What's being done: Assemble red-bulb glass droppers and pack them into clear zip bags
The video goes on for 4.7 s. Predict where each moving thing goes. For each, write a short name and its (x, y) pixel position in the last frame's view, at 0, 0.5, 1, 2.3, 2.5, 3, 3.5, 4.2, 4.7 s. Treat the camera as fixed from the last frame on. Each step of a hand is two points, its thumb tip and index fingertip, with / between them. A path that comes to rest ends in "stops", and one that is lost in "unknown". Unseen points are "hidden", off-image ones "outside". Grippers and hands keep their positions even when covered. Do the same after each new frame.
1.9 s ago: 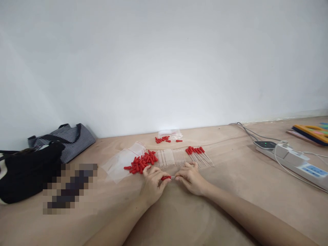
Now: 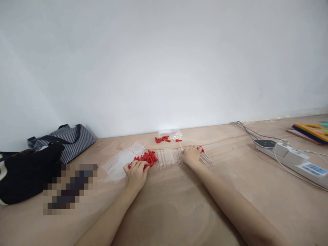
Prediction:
red rubber bulb: (145, 166) (164, 181) (163, 182) (167, 177) (168, 179) (169, 181) (166, 177) (185, 150) (182, 150)
clear glass dropper tube: (182, 150) (181, 173) (180, 174) (177, 177) (177, 179) (176, 180) (177, 176) hidden hidden
left hand: (147, 166)/(149, 167) (169, 184)/(166, 180) (160, 179)/(165, 183) (168, 177)/(171, 179) (169, 178)/(172, 181) (170, 179)/(172, 182) (170, 180)/(169, 177) (154, 170)/(152, 161) (151, 166)/(150, 159)
right hand: (185, 152)/(185, 153) (185, 174)/(185, 177) (181, 176)/(180, 173) (179, 179)/(174, 181) (181, 179)/(174, 180) (178, 180)/(174, 181) (178, 176)/(175, 178) (189, 156)/(189, 157) (185, 152)/(187, 155)

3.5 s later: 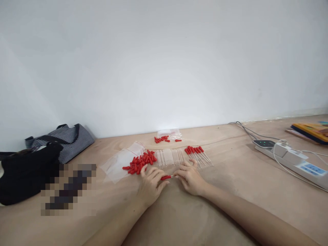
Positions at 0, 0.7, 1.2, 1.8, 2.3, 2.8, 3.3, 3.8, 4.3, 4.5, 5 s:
red rubber bulb: (166, 178) (184, 150) (181, 150) stops
clear glass dropper tube: (176, 176) hidden hidden hidden (185, 159) stops
red rubber bulb: hidden hidden hidden hidden (167, 184) (163, 180) (166, 174) (166, 176) (168, 180) stops
clear glass dropper tube: hidden hidden hidden hidden (183, 175) (183, 176) (177, 175) (175, 178) (175, 180) stops
left hand: (169, 180)/(169, 177) (153, 170)/(151, 161) (151, 166)/(150, 159) (155, 159)/(157, 159) (161, 185)/(167, 189) (164, 180)/(167, 179) (164, 175)/(168, 174) (167, 175)/(169, 174) (169, 178)/(171, 180) (168, 180)/(171, 182) (170, 181)/(172, 183)
right hand: (178, 176)/(174, 178) (188, 156)/(188, 158) (185, 153)/(186, 155) (182, 154)/(184, 155) (188, 177)/(191, 179) (183, 176)/(181, 177) (181, 175)/(179, 177) (177, 179)/(174, 180) (178, 181)/(175, 183) stops

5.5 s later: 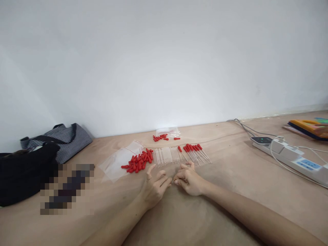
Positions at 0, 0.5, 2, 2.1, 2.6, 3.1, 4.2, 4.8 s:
red rubber bulb: (167, 179) (167, 179) (183, 149) (183, 149) hidden hidden (182, 149) (182, 149)
clear glass dropper tube: (173, 182) (174, 179) hidden hidden hidden hidden (187, 156) (187, 156)
red rubber bulb: hidden hidden hidden hidden hidden (158, 170) (165, 176) (165, 175)
left hand: (170, 181)/(172, 182) (169, 178)/(171, 178) (148, 167)/(145, 161) (148, 167)/(146, 162) (151, 160)/(147, 163) (156, 171)/(155, 172) (165, 175)/(167, 176) (165, 176)/(166, 177)
right hand: (177, 181)/(175, 187) (176, 179)/(174, 179) (187, 152)/(189, 157) (187, 152)/(189, 156) (181, 154)/(182, 154) (180, 153)/(181, 154) (180, 172)/(181, 173) (178, 175)/(175, 177)

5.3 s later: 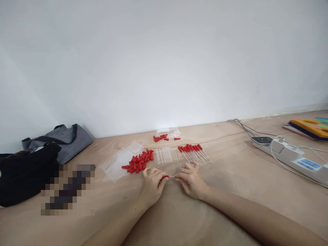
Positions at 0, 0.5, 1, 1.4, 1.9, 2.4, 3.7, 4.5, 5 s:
red rubber bulb: (166, 177) (167, 181) (168, 181) (165, 178) (166, 181) (191, 152) hidden hidden hidden
clear glass dropper tube: (175, 177) (175, 179) (176, 180) (176, 178) (176, 180) (195, 158) hidden hidden hidden
red rubber bulb: hidden hidden hidden hidden hidden hidden (144, 165) (166, 179) (167, 177)
left hand: (167, 177)/(168, 179) (169, 180)/(171, 183) (171, 181)/(172, 183) (169, 179)/(169, 179) (169, 181)/(171, 181) (153, 169)/(151, 161) (146, 165)/(142, 165) (165, 180)/(165, 180) (167, 178)/(169, 178)
right hand: (178, 179)/(175, 180) (179, 179)/(176, 182) (177, 179)/(176, 183) (178, 177)/(177, 179) (179, 179)/(178, 182) (194, 156)/(193, 160) (180, 153)/(181, 152) (190, 176)/(192, 178) (183, 174)/(184, 175)

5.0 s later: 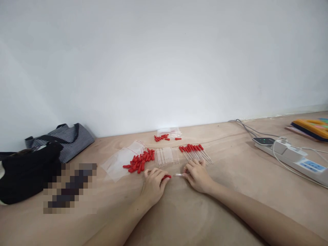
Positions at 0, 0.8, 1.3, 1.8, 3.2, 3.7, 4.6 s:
red rubber bulb: (168, 177) (169, 177) (169, 180) (170, 181) (168, 178) (166, 178) (200, 147)
clear glass dropper tube: (182, 175) (176, 179) (176, 181) (175, 181) (176, 178) (176, 178) hidden
left hand: (168, 177)/(170, 178) (170, 178)/(172, 179) (170, 179)/(173, 180) (171, 179)/(173, 182) (170, 178)/(171, 179) (170, 181)/(169, 174) (150, 165)/(149, 159)
right hand: (184, 174)/(185, 175) (179, 180)/(177, 182) (180, 181)/(177, 184) (179, 180)/(177, 183) (177, 179)/(178, 183) (178, 177)/(179, 181) (199, 153)/(197, 154)

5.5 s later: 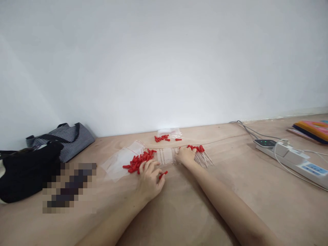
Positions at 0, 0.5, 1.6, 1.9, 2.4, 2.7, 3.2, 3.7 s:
red rubber bulb: (163, 174) (167, 179) (164, 176) (166, 180) (169, 182) (169, 183) (168, 183) (168, 180)
clear glass dropper tube: (176, 153) (180, 173) (174, 178) (174, 181) (175, 181) (175, 182) (174, 183) (175, 179)
left hand: (162, 173)/(163, 175) (167, 180)/(171, 178) (166, 176)/(168, 178) (169, 180)/(170, 181) (170, 183)/(171, 185) (170, 182)/(171, 185) (171, 181)/(171, 184) (169, 180)/(171, 180)
right hand: (178, 152)/(180, 154) (184, 175)/(179, 174) (178, 183)/(175, 183) (180, 182)/(175, 184) (184, 182)/(178, 184) (180, 182)/(178, 186) (177, 181)/(176, 188) (177, 180)/(177, 181)

